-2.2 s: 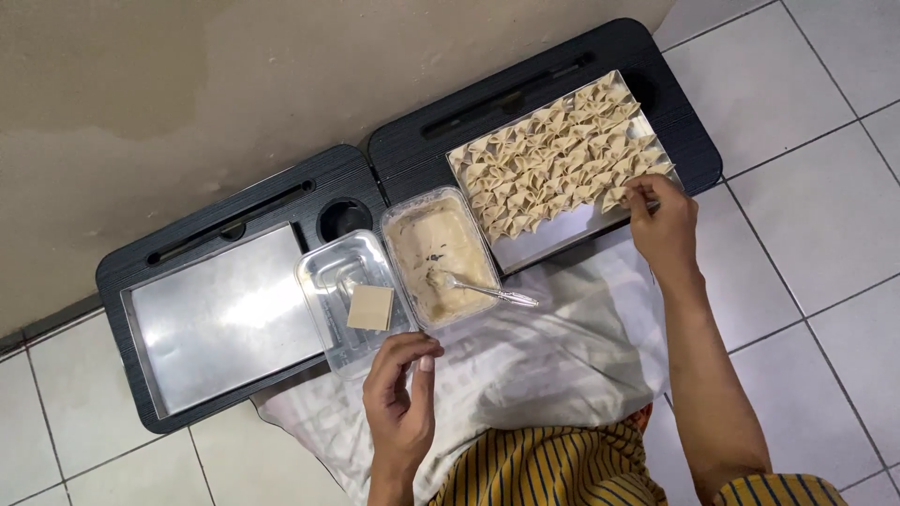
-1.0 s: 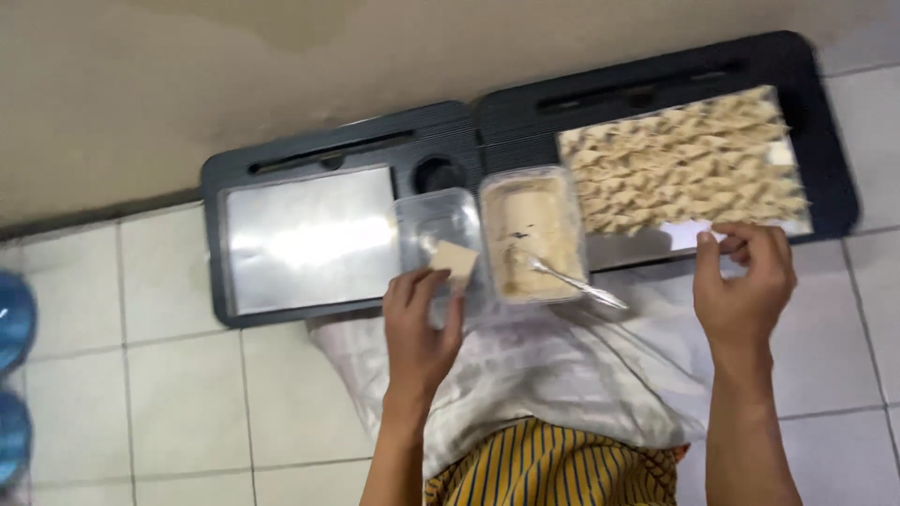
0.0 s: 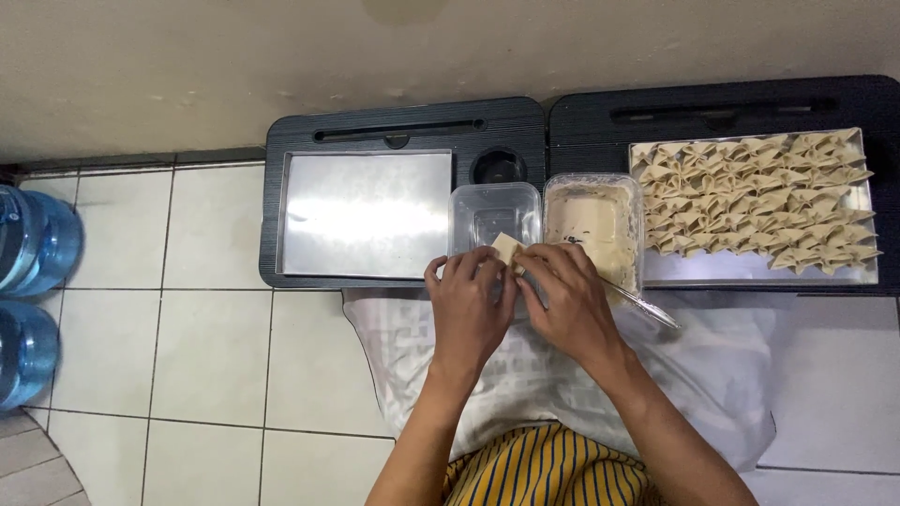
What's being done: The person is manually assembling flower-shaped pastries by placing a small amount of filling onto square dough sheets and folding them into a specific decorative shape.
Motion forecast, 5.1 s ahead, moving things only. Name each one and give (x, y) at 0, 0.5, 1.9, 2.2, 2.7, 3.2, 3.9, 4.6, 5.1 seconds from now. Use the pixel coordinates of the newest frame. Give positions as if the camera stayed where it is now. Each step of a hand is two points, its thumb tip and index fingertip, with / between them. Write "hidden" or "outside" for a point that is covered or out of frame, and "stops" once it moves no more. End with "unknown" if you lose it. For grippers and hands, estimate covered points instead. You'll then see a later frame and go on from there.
metal fork: (629, 297) (629, 297) (624, 261) (617, 268) (614, 271) (624, 260) stops
square dough sheet: (506, 250) (498, 256) (508, 272) (507, 271) (512, 270) (518, 276) (530, 281) stops
left hand: (509, 271)/(507, 267) (474, 255)/(480, 256) (496, 273)/(495, 255) (495, 272)/(495, 256) (501, 272)/(501, 256) (510, 274)/(513, 259) (521, 275)/(530, 264) stops
right hand: (519, 279)/(513, 257) (518, 282)/(507, 268) (649, 271)/(648, 268) (637, 268)/(645, 278) (632, 263)/(641, 280) (649, 261)/(654, 271) (629, 266)/(642, 277) (640, 275)/(645, 279) (628, 269)/(638, 268)

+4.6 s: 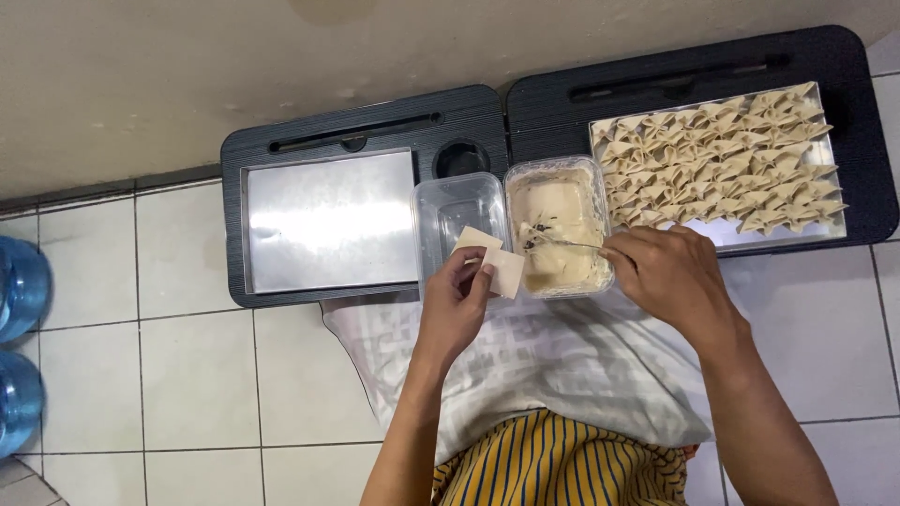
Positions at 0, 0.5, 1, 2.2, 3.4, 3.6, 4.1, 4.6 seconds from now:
metal fork: (588, 246) (586, 242) (585, 249) (598, 242) (600, 228) (603, 223) (594, 232) (615, 229)
right hand: (606, 253)/(612, 256) (595, 248)/(605, 246) (595, 259)/(604, 253) (627, 251)/(628, 252) (653, 247)/(645, 244) (655, 245)/(646, 236) (616, 240)/(609, 238) (636, 243)/(629, 243)

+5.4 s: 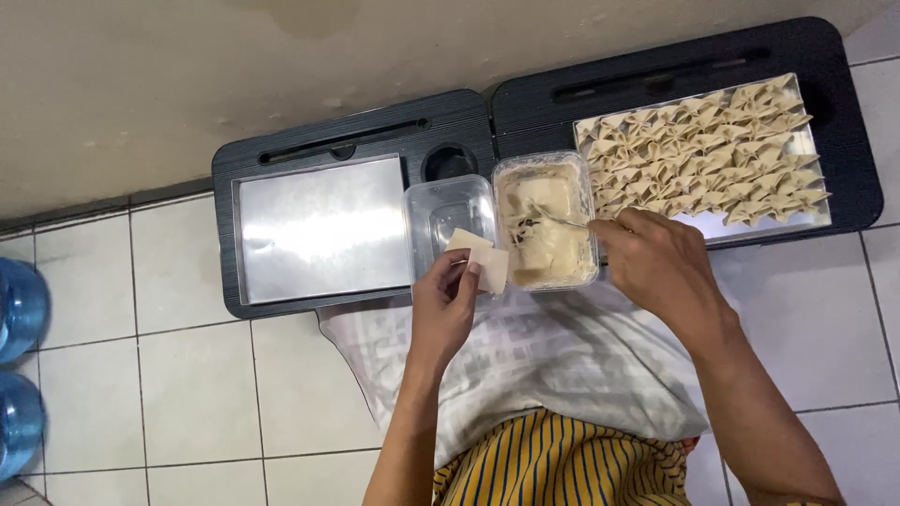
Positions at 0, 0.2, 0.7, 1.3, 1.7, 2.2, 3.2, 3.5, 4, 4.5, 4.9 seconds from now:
metal fork: (581, 225) (577, 224) (595, 209) (591, 202) (584, 224) (596, 219) (586, 216) (581, 213) (589, 225) (548, 260) (559, 253)
left hand: (473, 266)/(483, 255) (471, 268)/(482, 257) (476, 270)/(480, 258) (476, 270)/(481, 259) (475, 269)/(485, 257) (477, 267)/(486, 256) (473, 266)/(480, 254) (469, 265)/(475, 254) (472, 263)/(479, 251) (468, 263)/(476, 247) (458, 263)/(465, 245)
right hand: (609, 233)/(595, 236) (599, 231)/(598, 240) (642, 216)/(617, 206) (633, 213)/(610, 200) (618, 239)/(605, 229) (634, 222)/(611, 220) (602, 227)/(596, 222) (597, 217)/(589, 221) (617, 233)/(598, 227) (596, 273)/(565, 258) (608, 261)/(576, 245)

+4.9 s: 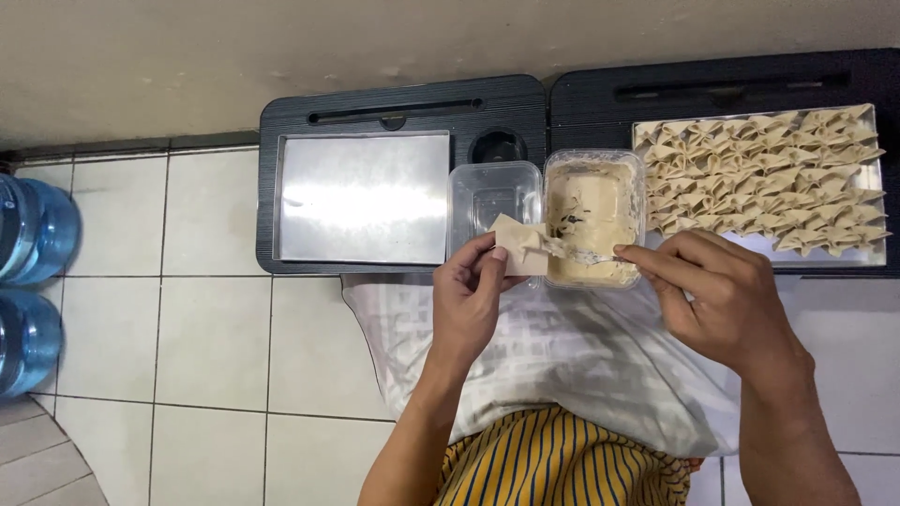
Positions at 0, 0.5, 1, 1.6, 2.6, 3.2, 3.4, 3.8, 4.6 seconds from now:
metal fork: (605, 257) (606, 251) (570, 246) (595, 239) (541, 255) (582, 248) (582, 230) (548, 258) (548, 254)
square dough sheet: (522, 249) (518, 245) (514, 237) (500, 231) (497, 227) (477, 225) (484, 230) stops
left hand: (500, 253)/(508, 237) (498, 248)/(503, 232) (492, 244)/(501, 226) (476, 241)/(488, 220) (474, 237)/(482, 215) (454, 241)/(464, 217) (462, 245)/(471, 224) stops
right hand: (655, 272)/(625, 251) (669, 273)/(632, 244) (618, 268)/(587, 246) (657, 264)/(616, 236) (575, 275)/(549, 254) (637, 261)/(602, 247) (634, 247)/(601, 230) (602, 279)/(563, 254) (606, 277)/(568, 256)

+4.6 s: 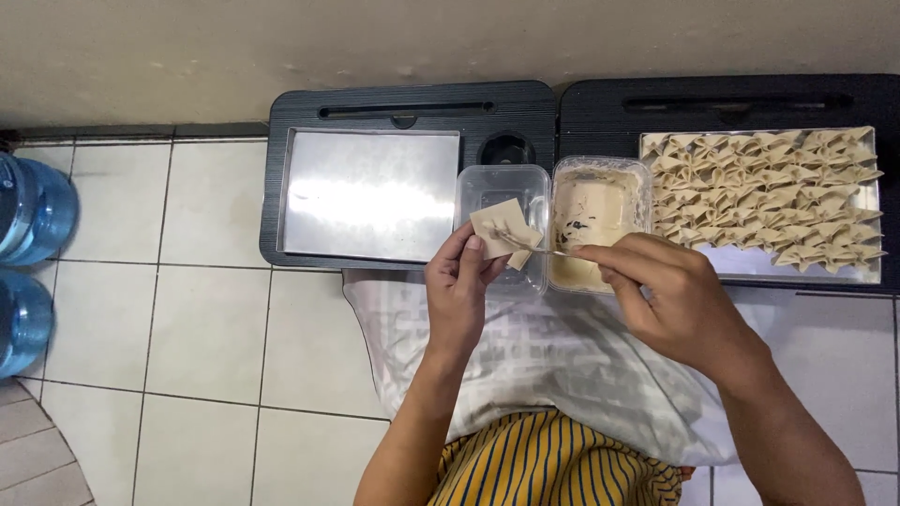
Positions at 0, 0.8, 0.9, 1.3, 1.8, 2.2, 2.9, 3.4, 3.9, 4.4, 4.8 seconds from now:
metal fork: (561, 253) (597, 239) (592, 242) (605, 237) (604, 241) (615, 242) (610, 238) (597, 243) (609, 231) (610, 241) (602, 241)
left hand: (476, 241)/(488, 218) (474, 243)/(485, 220) (475, 245)/(488, 223) (473, 244)/(485, 230) (498, 256)/(499, 230) (489, 253)/(500, 233) (492, 250)/(505, 233) (486, 248)/(503, 231) (488, 251)/(505, 238) (485, 251)/(495, 221) (484, 246)/(502, 228)
right hand: (616, 279)/(581, 256) (653, 250)/(616, 238) (660, 259)/(611, 243) (666, 245)/(634, 240) (665, 254)/(629, 239) (679, 248)/(643, 241) (671, 253)/(638, 236) (663, 251)/(623, 241) (672, 256)/(638, 232) (678, 253)/(639, 233) (661, 263)/(620, 237)

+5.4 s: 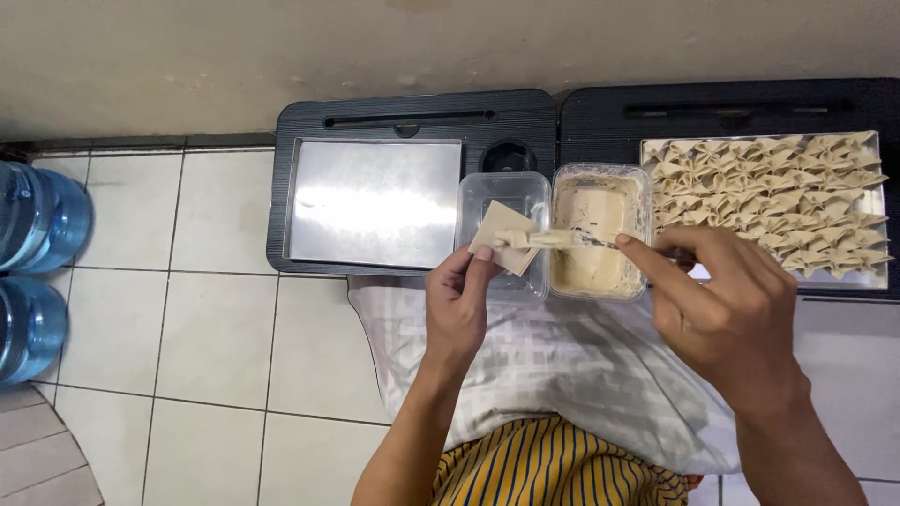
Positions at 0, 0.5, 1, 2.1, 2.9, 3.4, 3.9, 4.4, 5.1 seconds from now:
metal fork: (603, 243) (609, 244) (583, 253) (619, 215) (600, 213) (571, 223) (569, 245) (599, 215) (596, 215)
square dough sheet: (503, 236) (504, 233) (505, 231) (499, 229) (502, 230) (499, 225) (485, 224) (487, 228) (503, 233)
left hand: (487, 252)/(508, 246) (491, 254)/(519, 256) (488, 247)/(519, 244) (479, 244)/(508, 266) (485, 245)/(513, 255) (487, 239)/(513, 238) (470, 242)/(495, 227) (472, 253)/(495, 224) (488, 258)/(511, 238)
right hand: (673, 266)/(628, 247) (678, 257)/(638, 241) (657, 283)/(601, 253) (686, 241)/(649, 220) (651, 244)/(622, 217) (614, 238)/(586, 227) (612, 260)/(588, 251) (655, 248)/(622, 217) (647, 242)/(621, 218)

